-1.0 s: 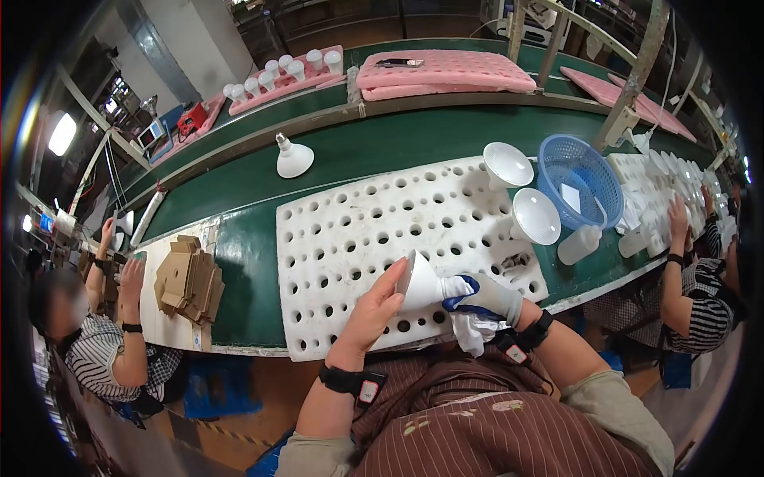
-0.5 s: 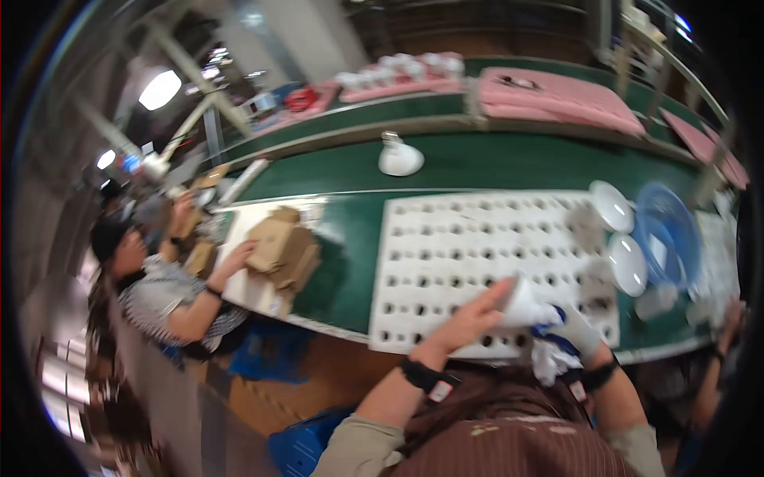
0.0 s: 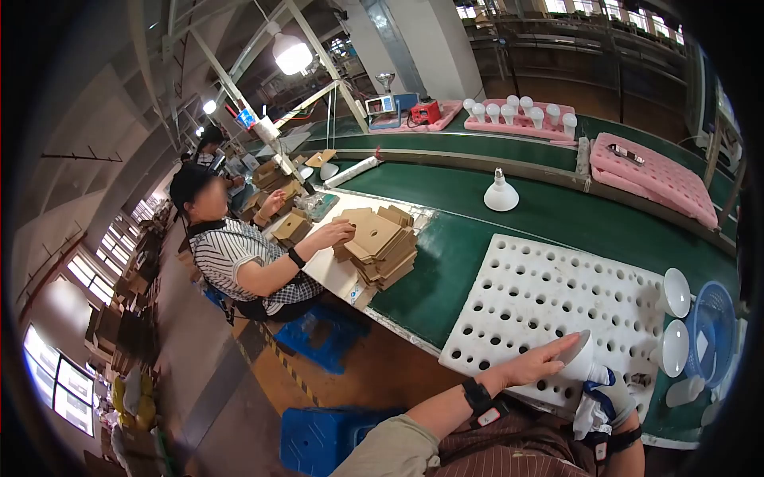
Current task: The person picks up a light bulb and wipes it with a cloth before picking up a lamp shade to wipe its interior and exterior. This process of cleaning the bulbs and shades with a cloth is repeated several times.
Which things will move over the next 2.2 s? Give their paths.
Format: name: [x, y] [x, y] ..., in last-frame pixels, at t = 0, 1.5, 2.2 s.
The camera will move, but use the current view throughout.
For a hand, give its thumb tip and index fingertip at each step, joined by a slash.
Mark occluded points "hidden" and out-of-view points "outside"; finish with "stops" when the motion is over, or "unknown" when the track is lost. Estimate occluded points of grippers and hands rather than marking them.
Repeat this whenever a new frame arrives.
white cone-shaped lamp: [583, 361] [569, 342] [567, 360]
white wiping cloth: [591, 411] [616, 364] [627, 364]
left hand: [562, 367]/[575, 335] [576, 373]/[579, 368] [566, 394]/[572, 381]
right hand: [586, 388]/[583, 373] [611, 381]/[626, 344] [621, 375]/[629, 355]

